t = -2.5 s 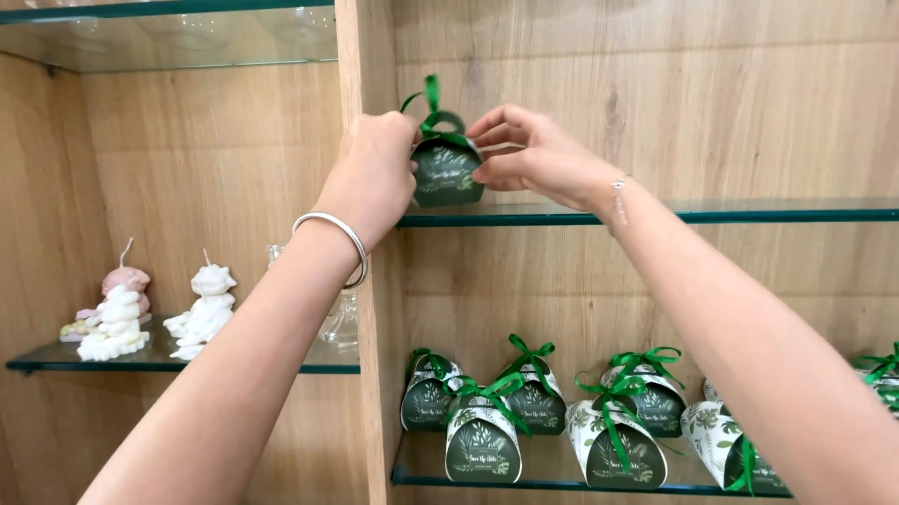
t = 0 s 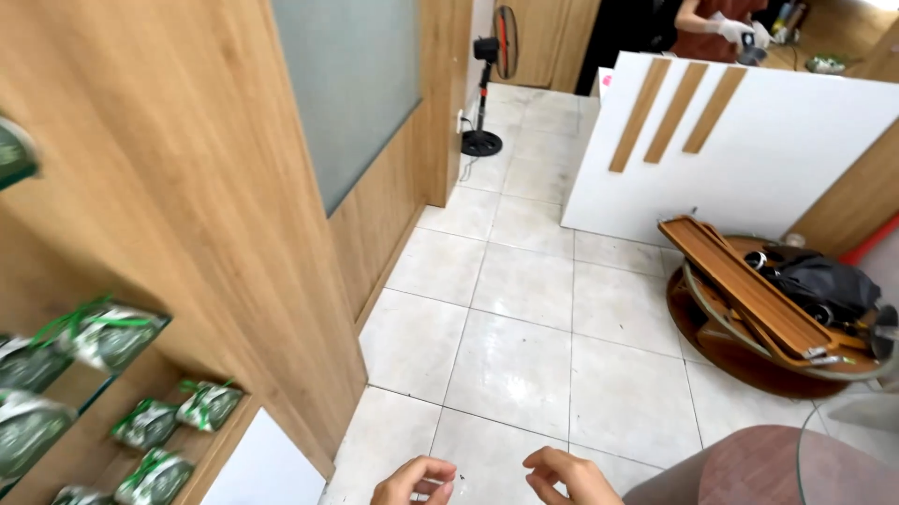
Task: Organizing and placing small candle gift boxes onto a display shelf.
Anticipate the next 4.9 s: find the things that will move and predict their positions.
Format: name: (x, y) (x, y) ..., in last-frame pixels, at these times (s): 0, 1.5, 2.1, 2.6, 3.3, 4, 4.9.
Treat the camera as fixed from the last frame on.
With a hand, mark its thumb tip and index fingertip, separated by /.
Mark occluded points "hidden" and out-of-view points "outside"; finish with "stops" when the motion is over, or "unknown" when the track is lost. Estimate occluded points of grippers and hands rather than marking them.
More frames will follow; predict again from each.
left hand: (454, 474)/(457, 463) (484, 153)/(485, 158) (514, 85)/(516, 88) (540, 56)/(542, 56) (572, 27)/(566, 23) (592, 2)/(589, 0) outside
right hand: (532, 475)/(529, 466) (517, 159)/(517, 162) (536, 93)/(536, 98) (562, 58)/(562, 63) (589, 23)/(591, 22) (608, 2)/(610, 4) outside

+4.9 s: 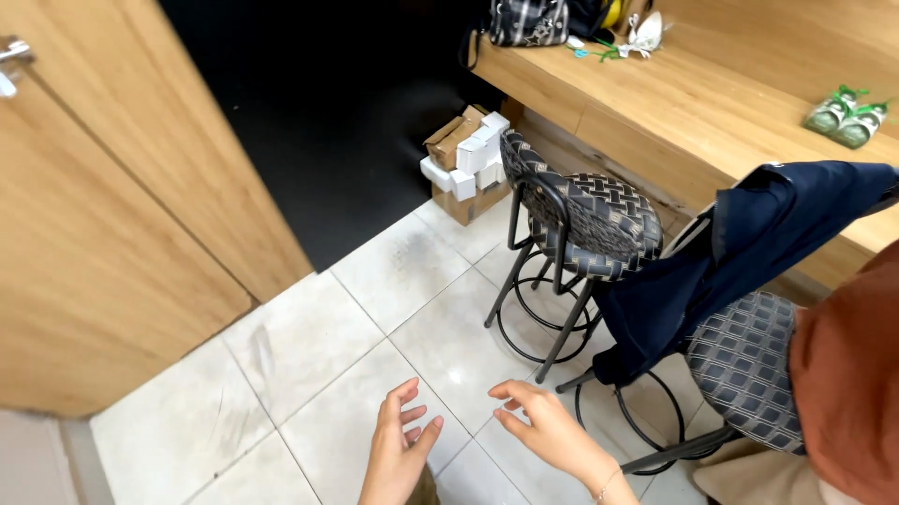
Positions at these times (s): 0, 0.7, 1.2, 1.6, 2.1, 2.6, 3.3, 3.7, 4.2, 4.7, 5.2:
green gift box with ribbon: (825, 118) (825, 118) (825, 118) (825, 118) (825, 118) (825, 118) (825, 118) (825, 118) (825, 118) outside outside
left hand: (439, 421)/(414, 379) (435, 247)/(426, 224) (482, 180)/(481, 161) (533, 156)/(523, 123) (596, 99)/(597, 70) (681, 84)/(677, 55) (776, 62)/(777, 40) (772, 80)/(768, 65) (823, 97)/(816, 100) (768, 139)/(755, 138) (882, 74)/(867, 81)
right hand: (494, 413)/(491, 396) (464, 240)/(467, 233) (499, 167)/(512, 152) (537, 186)/(570, 178) (653, 108)/(684, 104) (745, 91)/(764, 89) (821, 80)/(825, 84) outside outside outside outside

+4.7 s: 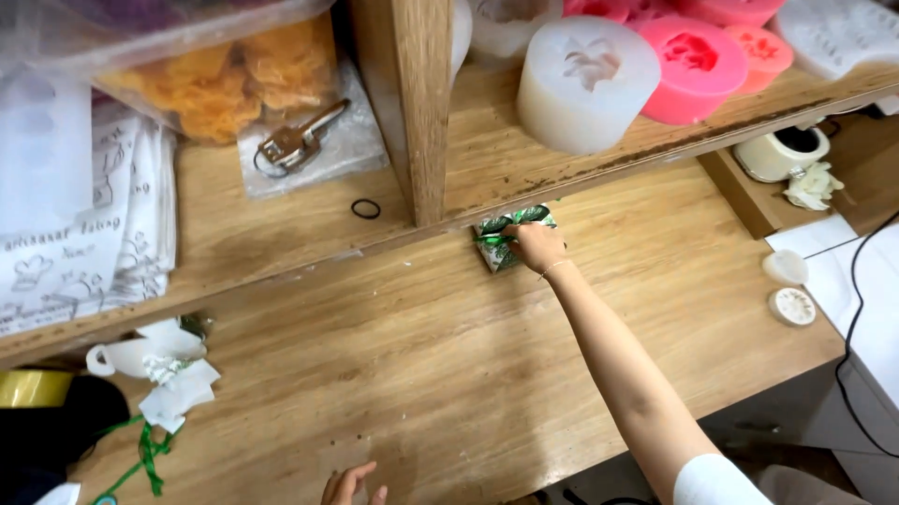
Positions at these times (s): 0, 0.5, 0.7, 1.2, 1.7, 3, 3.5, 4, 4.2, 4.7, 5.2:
green gift box with ribbon: (499, 251) (527, 262) (523, 288) (350, 483) outside outside outside outside outside outside outside
left hand: (385, 487)/(370, 467) (415, 495)/(404, 471) outside/(404, 496) outside outside outside outside outside outside outside outside
right hand: (509, 247)/(504, 235) (539, 260)/(537, 246) (532, 304)/(532, 291) outside outside outside outside outside outside outside outside

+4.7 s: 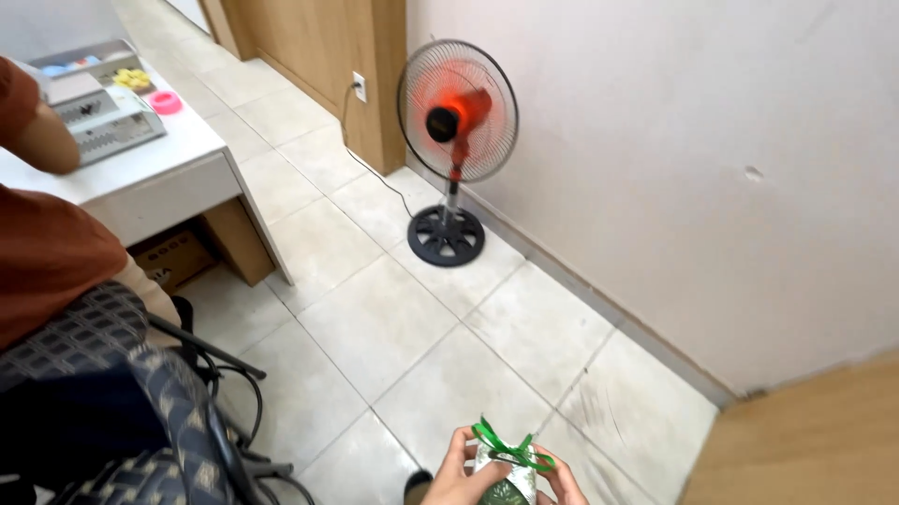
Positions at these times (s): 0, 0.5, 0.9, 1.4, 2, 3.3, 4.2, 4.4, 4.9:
green gift box with ribbon: (504, 477) (426, 363) (399, 260) (361, 180) (290, 85) outside outside outside outside
left hand: (502, 464)/(484, 430) (418, 358)/(400, 343) (395, 258)/(380, 251) (352, 174)/(336, 175) (274, 64)/(267, 62) outside outside outside outside
right hand: (537, 478)/(535, 446) (458, 355)/(447, 339) (422, 248)/(411, 236) (382, 165)/(375, 168) (318, 87)/(311, 92) outside outside outside outside

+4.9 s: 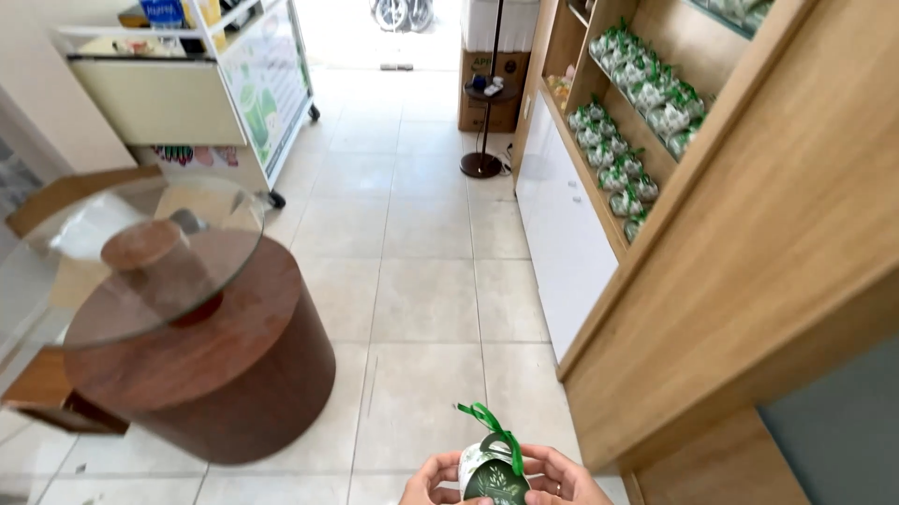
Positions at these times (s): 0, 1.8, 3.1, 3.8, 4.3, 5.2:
green gift box with ribbon: (493, 478) (550, 140) outside outside outside hidden
left hand: (482, 495)/(464, 451) (534, 148)/(549, 148) outside outside outside (574, 67)/(593, 62)
right hand: (526, 491)/(512, 446) (550, 128)/(564, 125) outside outside outside (569, 99)/(592, 93)

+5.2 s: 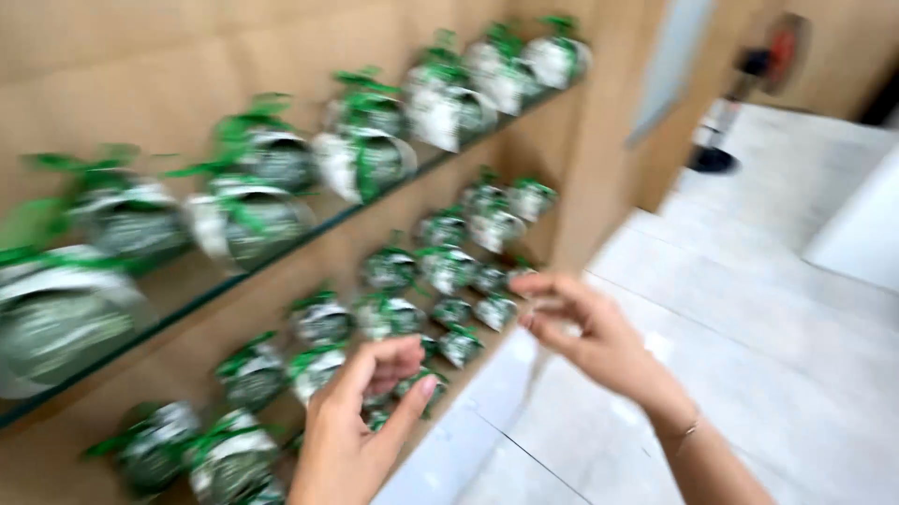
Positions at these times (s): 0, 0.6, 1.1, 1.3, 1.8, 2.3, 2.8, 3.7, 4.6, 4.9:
left hand: (427, 383)/(410, 347) outside/(569, 493) (678, 499)/(675, 482) (694, 454)/(692, 442) (723, 316)/(721, 313) (764, 230)/(747, 220) (793, 179)/(779, 175) (855, 92)/(851, 94) outside outside
right hand: (532, 325)/(516, 290) outside outside outside (801, 378)/(791, 376) (820, 267)/(812, 270) (848, 208)/(841, 212) (887, 116)/(881, 120) outside outside

